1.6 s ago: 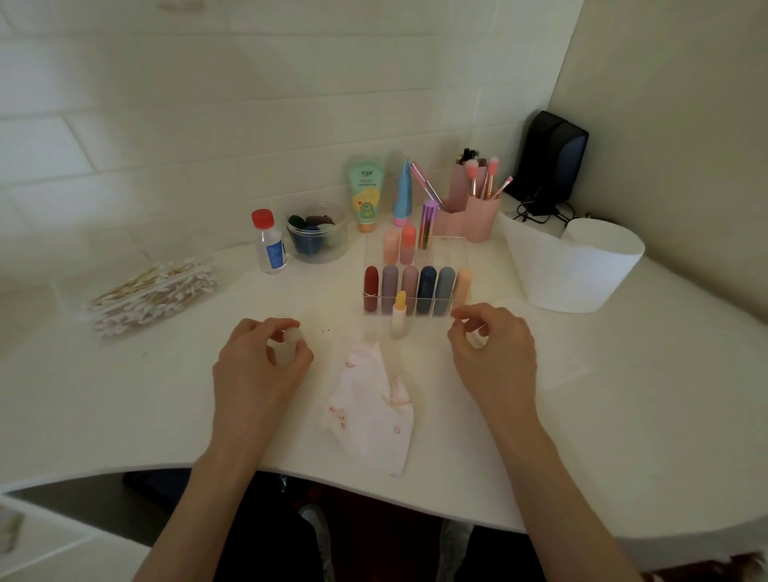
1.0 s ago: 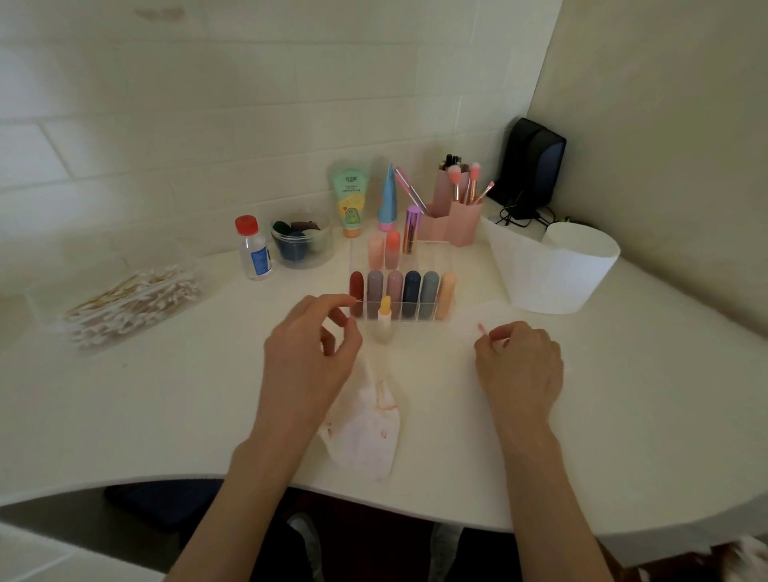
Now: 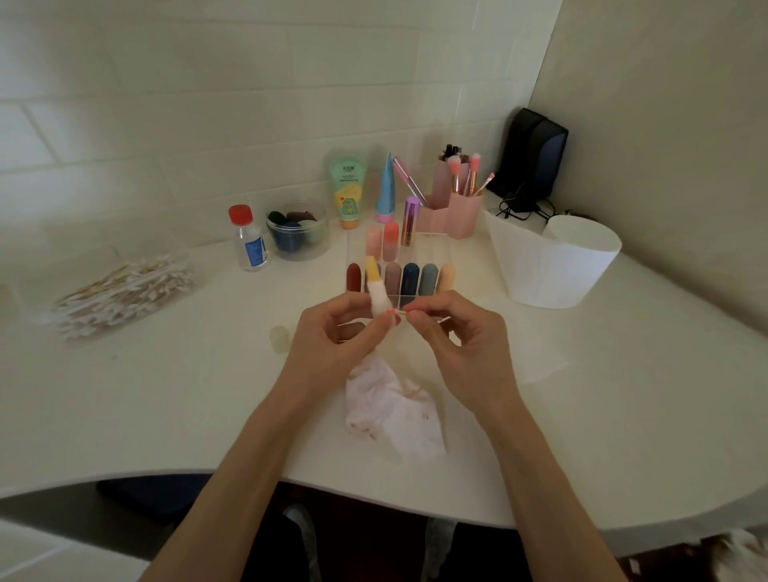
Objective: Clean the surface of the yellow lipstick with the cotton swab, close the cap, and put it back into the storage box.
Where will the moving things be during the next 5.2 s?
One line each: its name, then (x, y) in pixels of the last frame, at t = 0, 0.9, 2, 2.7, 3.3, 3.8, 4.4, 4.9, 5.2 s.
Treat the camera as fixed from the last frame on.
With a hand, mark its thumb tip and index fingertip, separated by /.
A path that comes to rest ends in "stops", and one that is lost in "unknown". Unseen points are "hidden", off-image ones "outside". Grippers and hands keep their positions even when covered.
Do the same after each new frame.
yellow lipstick with white tube: (378, 290) (388, 306) (389, 304) (384, 310) (382, 305) (380, 308) stops
pink-stained cotton swab: (419, 316) (412, 324) (414, 323) (404, 325) stops
left hand: (386, 316)/(389, 302) (390, 334)/(394, 298) (385, 325)/(390, 312) (384, 331)/(394, 313) (387, 334)/(382, 303) (386, 337)/(387, 304) (380, 327)/(382, 296) (384, 333)/(382, 305) (383, 333)/(378, 304)
right hand: (411, 315)/(408, 309) (408, 322)/(403, 307) (407, 323)/(402, 310) (399, 326)/(396, 310) (401, 322)/(398, 308) (398, 324)/(395, 312) stops

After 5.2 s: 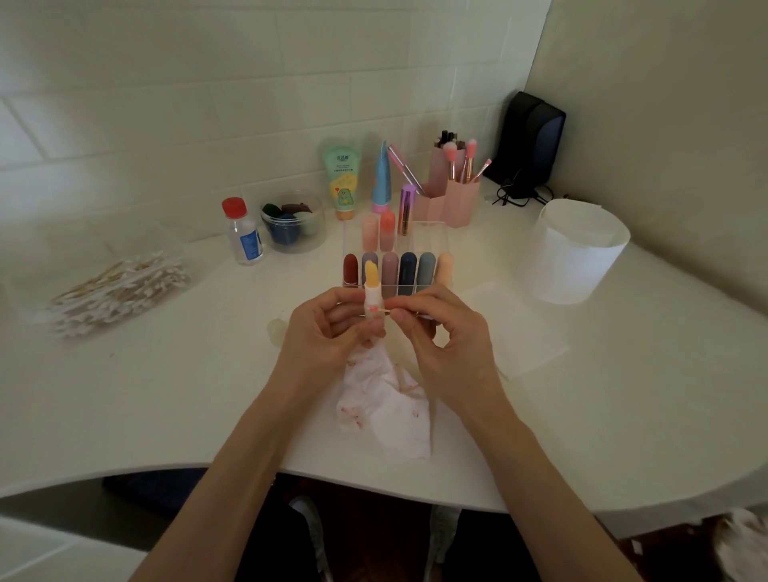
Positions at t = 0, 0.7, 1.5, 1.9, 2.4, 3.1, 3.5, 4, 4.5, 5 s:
yellow lipstick with white tube: (373, 294) (376, 291) (367, 283) (354, 275) (368, 302) stops
translucent whitish lipstick cap: (276, 331) (276, 331) (276, 331) (276, 331) (276, 331) (276, 331) (291, 327) (311, 322) (317, 337) (320, 340)
pink-stained cotton swab: (402, 312) (404, 311) (410, 307) (456, 296) (473, 297) (473, 300) (475, 297) (402, 307) (358, 336) (358, 349)
left hand: (381, 323)/(375, 294) (377, 311)/(385, 296) (366, 305)/(378, 296) (360, 294)/(357, 283) (376, 303)/(364, 301) (376, 315)/(363, 298) (303, 308)/(290, 293) (308, 320)/(319, 317) (317, 337)/(327, 330) (318, 341)/(326, 329)
right hand: (397, 313)/(391, 304) (399, 312)/(394, 300) (410, 306)/(400, 299) (452, 295)/(448, 288) (471, 294)/(465, 290) (463, 295)/(459, 292) (466, 291)/(464, 284) (404, 309)/(398, 299) (362, 331)/(363, 328) (355, 343)/(353, 344)

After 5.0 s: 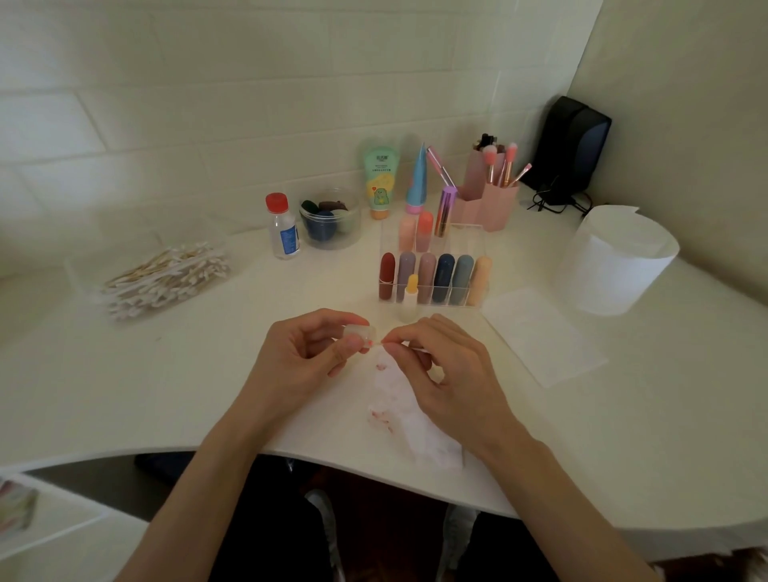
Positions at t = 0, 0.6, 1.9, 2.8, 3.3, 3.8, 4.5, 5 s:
yellow lipstick with white tube: (410, 298) (410, 298) (410, 298) (382, 296) (374, 298) (386, 313) (407, 294) (402, 307)
translucent whitish lipstick cap: (359, 336) (359, 336) (365, 289) (349, 304) (332, 301) (335, 305) (370, 287) (380, 294)
pink-stained cotton swab: (398, 347) (401, 348) (530, 329) stops
left hand: (357, 337)/(364, 326) (360, 339)/(363, 329) (378, 291)/(379, 287) (381, 296)/(390, 288) (379, 291)/(378, 291) (386, 302)/(376, 310) (372, 290)/(371, 276) (382, 301)/(381, 288)
right hand: (393, 341)/(391, 341) (394, 345)/(394, 347) (412, 319)/(422, 301) (385, 320)/(380, 300) (380, 312)/(377, 288) (381, 321)/(401, 311) (407, 304)/(416, 285) (395, 316)/(405, 292)

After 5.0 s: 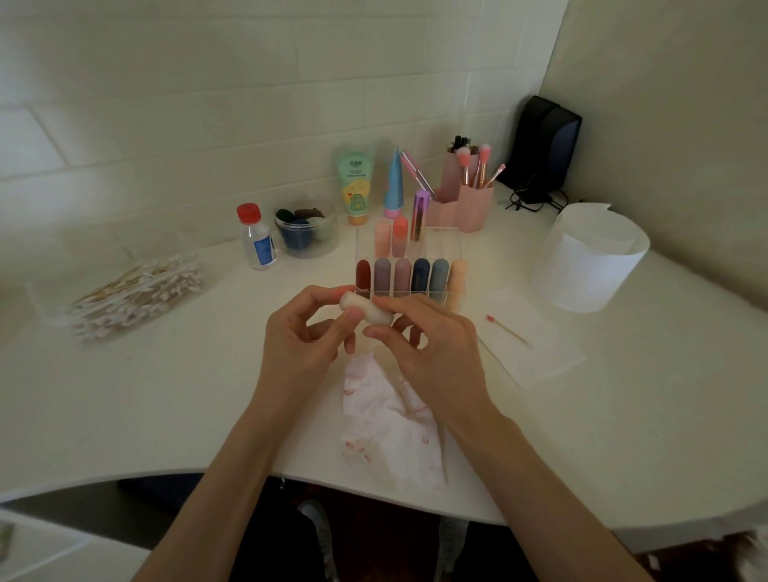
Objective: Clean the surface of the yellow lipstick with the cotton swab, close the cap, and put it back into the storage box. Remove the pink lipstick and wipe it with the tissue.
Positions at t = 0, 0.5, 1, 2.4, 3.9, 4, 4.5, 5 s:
yellow lipstick with white tube: (377, 314) (376, 305) (339, 227) hidden (366, 248) stops
translucent whitish lipstick cap: (353, 304) (352, 293) (316, 215) (368, 224) (365, 232) stops
translucent pink lipstick cap: (383, 230) (383, 230) (383, 230) (383, 230) (323, 290) (324, 302) (325, 313) (325, 313)
left hand: (356, 310)/(354, 296) (353, 298)/(353, 279) (320, 220)/(312, 203) (383, 231)/(372, 206) (330, 292)/(324, 282) (329, 301)/(324, 292) (332, 258)/(323, 239) (388, 230)/(384, 202)
right hand: (370, 324)/(379, 299) (369, 316)/(381, 284) (392, 297)/(398, 288) (400, 303)/(406, 291) (407, 295)/(408, 294) (404, 296)/(406, 294) (404, 296)/(405, 298) (401, 297)/(406, 290)

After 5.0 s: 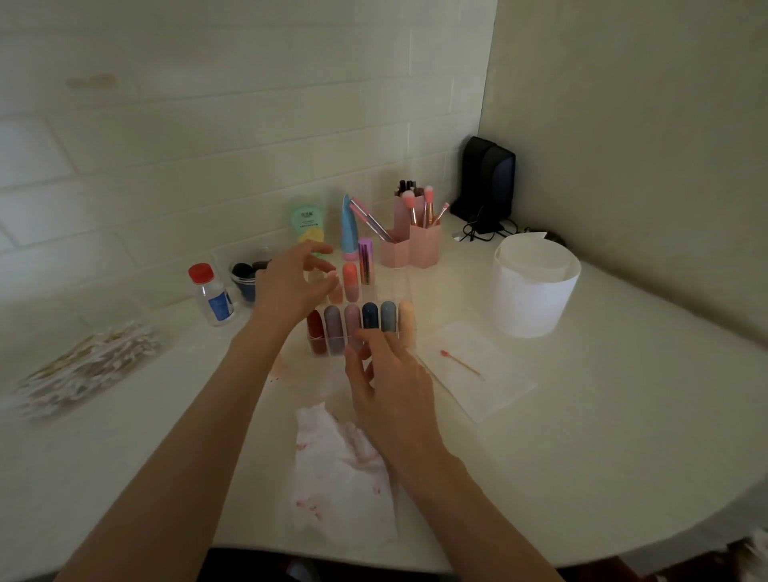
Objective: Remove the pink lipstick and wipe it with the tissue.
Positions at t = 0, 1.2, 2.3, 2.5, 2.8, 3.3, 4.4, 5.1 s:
pink-stained cotton swab: (462, 364) (462, 364) (462, 364) (462, 364) (462, 364) (462, 364) (336, 348) (347, 362)
pink lipstick: (335, 289) (319, 346) (296, 348) (293, 347) (291, 349) (279, 348) (309, 335) (320, 344)
left hand: (338, 276)/(332, 250) (303, 339)/(293, 318) (291, 349)/(299, 333) (291, 348)/(299, 332) (290, 349)/(300, 332) (302, 356)/(317, 342) (314, 358)/(322, 363) (322, 368)/(326, 362)
right hand: (348, 344)/(355, 335) (321, 353)/(332, 339) (308, 361)/(313, 348) (318, 355)/(317, 352) (320, 357)/(314, 359) (362, 334)/(359, 346) (339, 352)/(333, 346) (344, 371)/(333, 352)

